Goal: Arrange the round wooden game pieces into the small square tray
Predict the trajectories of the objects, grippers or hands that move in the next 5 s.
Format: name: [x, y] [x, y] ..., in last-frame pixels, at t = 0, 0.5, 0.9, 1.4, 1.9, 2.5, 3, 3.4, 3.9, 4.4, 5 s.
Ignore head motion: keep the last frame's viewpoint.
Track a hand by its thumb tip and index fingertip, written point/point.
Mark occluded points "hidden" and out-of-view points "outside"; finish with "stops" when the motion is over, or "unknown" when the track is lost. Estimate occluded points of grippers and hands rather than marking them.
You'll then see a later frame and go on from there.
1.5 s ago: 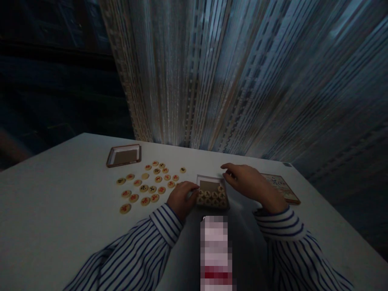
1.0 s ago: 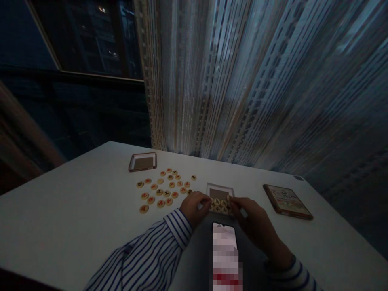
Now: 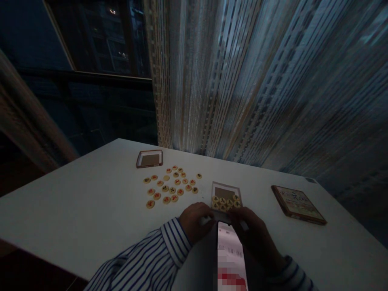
round wooden game piece with black character: [166, 189] hidden hidden hidden hidden [167, 185] [168, 177] [174, 179] [179, 182] [192, 188] [198, 189]
left hand: [211, 221]/[214, 221] [192, 188]/[194, 189] [170, 180]/[171, 179] [165, 189]/[169, 182] [165, 192]/[170, 184] [166, 187]/[170, 180] [167, 180]/[171, 172] [175, 182]/[176, 173] [180, 187]/[181, 177] [191, 193]/[193, 183] [198, 194]/[196, 182]
right hand: [232, 216]/[228, 215] [233, 200]/[229, 197] [216, 187]/[211, 187] [202, 187]/[198, 188] [198, 194]/[194, 193] [199, 195]/[195, 193] [200, 194]/[196, 193] [201, 194]/[196, 192] [200, 194]/[196, 194] [192, 192]/[194, 193] [202, 184]/[201, 193]

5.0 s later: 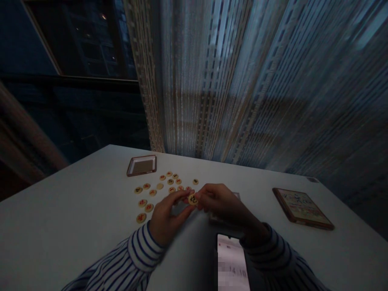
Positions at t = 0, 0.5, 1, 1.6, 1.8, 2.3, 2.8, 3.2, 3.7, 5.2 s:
round wooden game piece with black character: [193, 200] [209, 184] [208, 194] [211, 196] [212, 196] [227, 188] [233, 190] [234, 193] [231, 196] [228, 201]
left hand: [192, 206]/[190, 192] [209, 190]/[207, 180] [208, 193]/[207, 189] [208, 196]/[209, 193] [209, 197]/[209, 193] [209, 199]/[208, 199] [211, 213]/[212, 203] [210, 213]/[211, 204] stops
right hand: [196, 194]/[195, 204] [213, 181]/[212, 190] [211, 200]/[204, 193] [212, 199]/[208, 193] [213, 200]/[209, 193] [228, 192]/[225, 185] [235, 194]/[231, 190] [235, 196]/[233, 194] [233, 199]/[228, 197] [232, 202]/[226, 202]

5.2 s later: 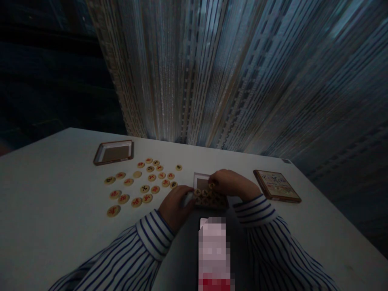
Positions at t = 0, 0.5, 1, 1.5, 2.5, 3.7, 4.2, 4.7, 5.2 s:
left hand: [192, 198]/[194, 192] [192, 199]/[194, 191] [192, 199]/[195, 192] [192, 199]/[195, 192] [192, 207]/[194, 192] [181, 214]/[185, 213] [161, 217]/[164, 213] [114, 205]/[118, 200] [101, 189]/[103, 179]
right hand: [215, 186]/[210, 186] [216, 186]/[210, 187] [218, 186]/[211, 187] [218, 185]/[210, 186] [228, 200]/[226, 190] [230, 201]/[227, 202] [197, 205]/[195, 206] [158, 204]/[154, 200] [138, 199]/[138, 192]

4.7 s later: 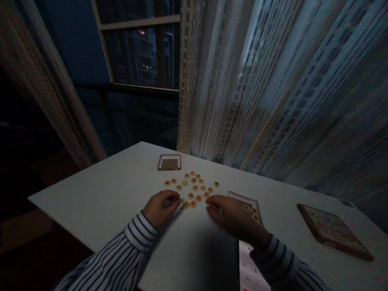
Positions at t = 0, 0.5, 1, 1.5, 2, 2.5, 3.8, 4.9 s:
round wooden game piece with black character: [167, 183] [167, 183] [167, 183] [168, 182] [169, 179] [180, 181] [225, 199] [238, 197]
left hand: [179, 201]/[179, 198] [166, 188]/[166, 181] [168, 185]/[167, 180] [168, 183]/[168, 180] [170, 181]/[170, 175] [180, 185]/[181, 177] [227, 206]/[225, 195] [240, 197]/[238, 195]
right hand: [211, 208]/[205, 205] [193, 201]/[191, 196] [193, 197]/[191, 194] [193, 198]/[191, 194] [197, 198]/[194, 193] [201, 197]/[198, 192] [230, 207]/[227, 199] [240, 204]/[240, 197]

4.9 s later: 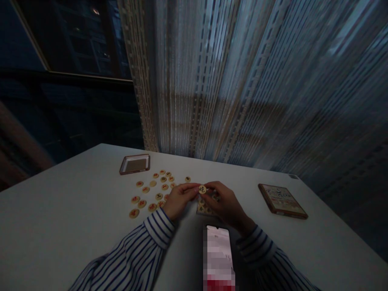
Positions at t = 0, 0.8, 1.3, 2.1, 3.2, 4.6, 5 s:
round wooden game piece with black character: [202, 189] [209, 186] [211, 183] [212, 187] [209, 192] stops
left hand: [202, 189]/[202, 187] [196, 191]/[196, 189] [196, 196]/[199, 194] [195, 199]/[198, 195] stops
right hand: [203, 195]/[204, 189] [210, 192]/[208, 184] [212, 187]/[210, 181] [212, 191]/[210, 185] [210, 195]/[207, 192] [212, 196]/[207, 195] [213, 197]/[207, 196]

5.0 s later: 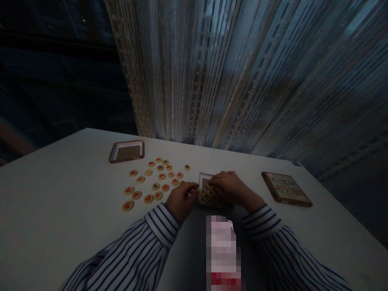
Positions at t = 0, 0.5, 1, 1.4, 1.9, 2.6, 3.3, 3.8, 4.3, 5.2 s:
left hand: [195, 191]/[199, 187] [196, 192]/[199, 187] [196, 191]/[198, 187] [196, 192]/[198, 187] [199, 196]/[199, 188] [197, 203]/[199, 190] [199, 206]/[199, 190] [199, 207]/[201, 190] [198, 205]/[199, 193] [200, 213]/[201, 214]
right hand: [216, 187]/[208, 186] [216, 187]/[208, 187] [220, 184]/[213, 185] [221, 182]/[215, 182] [235, 188]/[230, 179] [232, 210]/[227, 191] [233, 209]/[227, 192] [233, 207]/[228, 191] [233, 204]/[230, 191] [237, 200]/[235, 199]

